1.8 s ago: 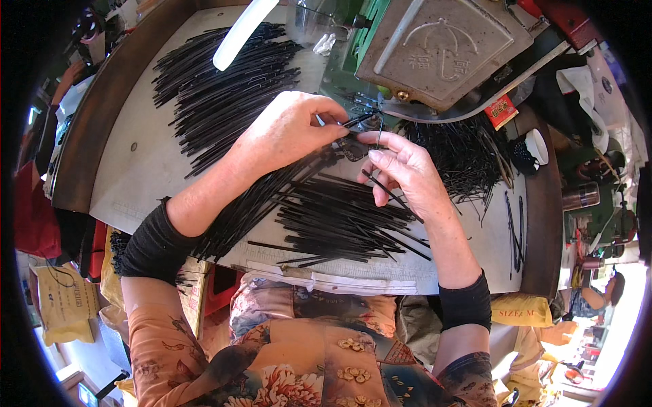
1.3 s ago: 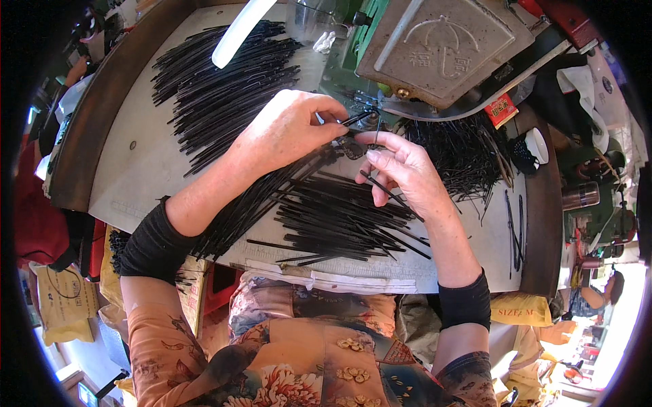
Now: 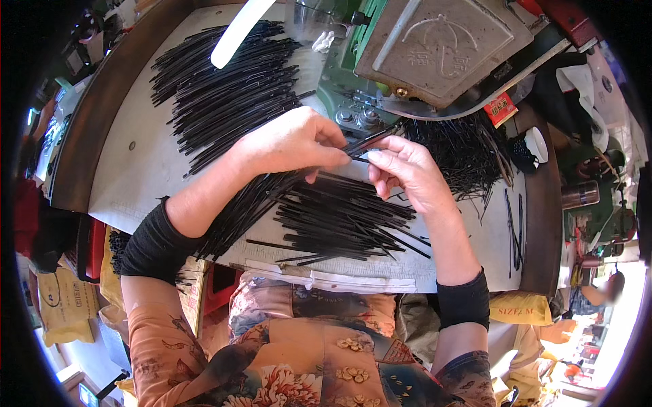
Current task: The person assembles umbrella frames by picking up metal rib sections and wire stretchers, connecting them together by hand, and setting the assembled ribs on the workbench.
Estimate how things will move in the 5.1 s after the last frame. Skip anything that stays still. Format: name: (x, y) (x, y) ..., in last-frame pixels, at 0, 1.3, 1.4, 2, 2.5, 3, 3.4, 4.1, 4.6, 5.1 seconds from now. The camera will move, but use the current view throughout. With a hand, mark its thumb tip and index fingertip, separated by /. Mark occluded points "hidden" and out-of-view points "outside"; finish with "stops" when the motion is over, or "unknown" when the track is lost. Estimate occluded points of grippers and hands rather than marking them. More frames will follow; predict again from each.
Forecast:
black folding umbrella rib assembly: (348, 149) (373, 120) (373, 120) (375, 116) (380, 109) (382, 112) (384, 127) (377, 163) (370, 188) (367, 186)
long thin black rib: hidden hidden hidden hidden hidden hidden hidden hidden (302, 170) (300, 190)
left hand: (346, 159)/(336, 158) (352, 117)/(349, 129) (352, 117)/(349, 129) (359, 117)/(354, 126) (363, 106)/(357, 115) (363, 108)/(358, 118) (361, 123)/(357, 129) (311, 150)/(303, 138) (347, 128)/(350, 122) (358, 122)/(361, 115)
right hand: (375, 155)/(364, 153) (412, 128)/(404, 126) (412, 128)/(404, 125) (416, 124)/(407, 121) (420, 119)/(411, 117) (418, 121)/(409, 120) (426, 122)/(419, 116) (380, 169)/(377, 163) (371, 185)/(364, 161) (368, 178)/(365, 155)

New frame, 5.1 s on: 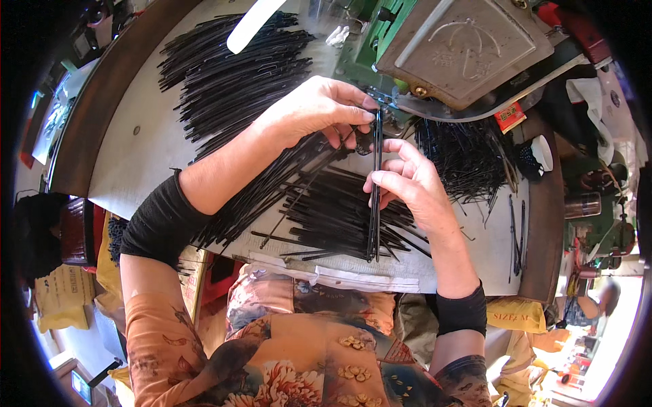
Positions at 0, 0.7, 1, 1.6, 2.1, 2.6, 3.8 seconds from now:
long thin black rib: (308, 183) (315, 175) (315, 173) (336, 186) (336, 184) stops
left hand: (371, 118)/(373, 112) (385, 113)/(379, 111) (383, 113)/(372, 126) (387, 116)/(378, 131) (387, 112)/(376, 130) (389, 113)/(379, 132) (383, 111)/(369, 132)
right hand: (378, 175)/(375, 152) (380, 163)/(374, 149) (384, 156)/(375, 150) (390, 145)/(383, 143) (391, 142)/(384, 139) (390, 142)/(384, 139) (380, 140)/(372, 138)

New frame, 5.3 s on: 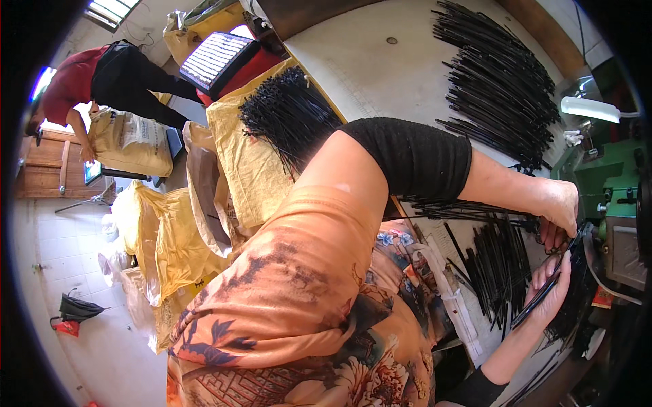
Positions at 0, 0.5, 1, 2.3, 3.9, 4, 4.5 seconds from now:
black folding umbrella rib assembly: (548, 285) (545, 281) (546, 285) (540, 298) stops
left hand: (568, 237)/(559, 244) (570, 229)/(561, 230) (571, 232)/(560, 235) (579, 245)/(554, 254) (571, 245)/(558, 255) stops
right hand: (569, 255)/(561, 245) (560, 255)/(554, 245) (561, 258)/(553, 248) (559, 261)/(550, 245) stops

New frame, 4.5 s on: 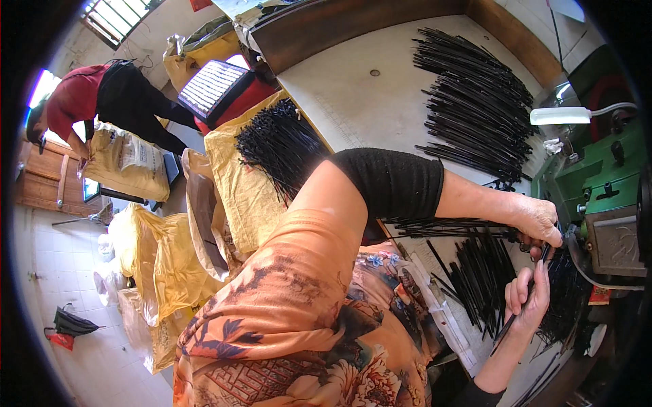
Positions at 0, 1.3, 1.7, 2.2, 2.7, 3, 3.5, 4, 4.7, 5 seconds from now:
black folding umbrella rib assembly: (526, 299) (551, 372) hidden hidden hidden (540, 390) stops
short black rib section: hidden hidden hidden hidden hidden hidden hidden (522, 259) (528, 236) (525, 229)
left hand: (556, 246)/(542, 255) (540, 258)/(525, 251) (529, 283)/(520, 273) (520, 276)/(518, 268) (523, 253)/(523, 247) (514, 269)/(516, 262) (514, 262)/(511, 254) (521, 256)/(523, 250) (537, 244)/(532, 238) (539, 236)/(533, 233)
right hand: (546, 263)/(532, 251) (537, 380)/(548, 375) (550, 370)/(561, 360) (557, 336)/(563, 328) (552, 333)/(559, 326) (550, 337)/(554, 336) (553, 318)/(558, 315) (549, 307)/(551, 308) (536, 269)/(535, 262) (539, 262)/(534, 252)

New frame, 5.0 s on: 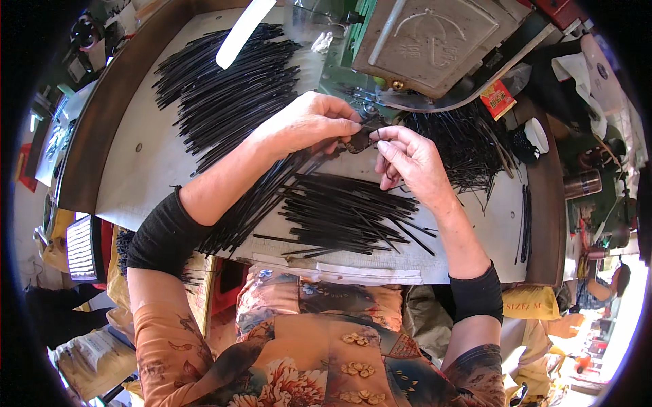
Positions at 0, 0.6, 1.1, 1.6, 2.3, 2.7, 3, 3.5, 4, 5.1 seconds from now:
short black rib section: (341, 135) (344, 126) (342, 119) (338, 116) (374, 128) (383, 160) (410, 161) (400, 183) (398, 192) (398, 188)
thin hooked wire stretcher: (383, 155) (385, 141) (384, 131) (381, 130) hidden hidden hidden hidden hidden (378, 131)
black folding umbrella rib assembly: hidden hidden hidden hidden hidden hidden hidden hidden (261, 127) (322, 129)
left hand: (358, 128)/(356, 129) (360, 118)/(359, 116) (358, 111)/(357, 110) (359, 109)/(359, 116) (371, 117)/(369, 127) (286, 96)/(284, 83) (276, 103)/(271, 96) (276, 103)/(272, 97) (277, 105)/(273, 98) (362, 122)/(359, 103)
right hand: (384, 146)/(374, 142) (385, 135)/(373, 132) (385, 127)/(372, 125) (385, 127)/(373, 124) (422, 118)/(411, 108) (418, 116)/(404, 113) (416, 117)/(401, 117) (389, 135)/(374, 142) (379, 144)/(367, 149) (377, 140)/(367, 132)

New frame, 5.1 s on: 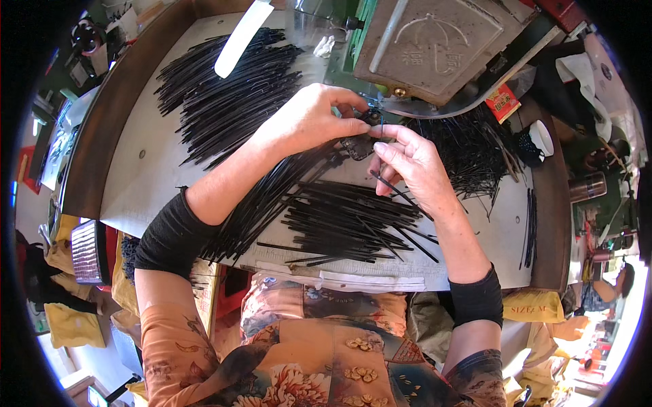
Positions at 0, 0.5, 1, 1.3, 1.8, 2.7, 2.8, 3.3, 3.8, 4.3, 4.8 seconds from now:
short black rib section: (401, 195) (402, 194) (392, 204) (388, 201) (389, 160) hidden hidden hidden hidden hidden hidden
thin hooked wire stretcher: (381, 137) (380, 137) (367, 151) hidden hidden hidden hidden hidden hidden hidden hidden
black folding umbrella rib assembly: (324, 135) (326, 135) (329, 152) (333, 162) (357, 140) (374, 109) (370, 110) (375, 112) (378, 109) (386, 151) (376, 188)
left hand: (364, 128)/(362, 109) (366, 127)/(363, 107) (371, 126)/(360, 129) (377, 138)/(365, 135) (358, 151)/(350, 155) (362, 105)/(357, 117) (357, 105)/(353, 117) (357, 106)/(354, 117) (362, 105)/(360, 117) (345, 145)/(327, 137) (332, 130)/(331, 127)
right hand: (380, 147)/(370, 138) (379, 146)/(370, 139) (362, 164)/(346, 170) (354, 169)/(346, 177) (384, 152)/(375, 144) (424, 121)/(413, 115) (420, 120)/(409, 113) (419, 121)/(411, 115) (429, 120)/(417, 114) (386, 158)/(388, 146) (372, 179)/(367, 165)

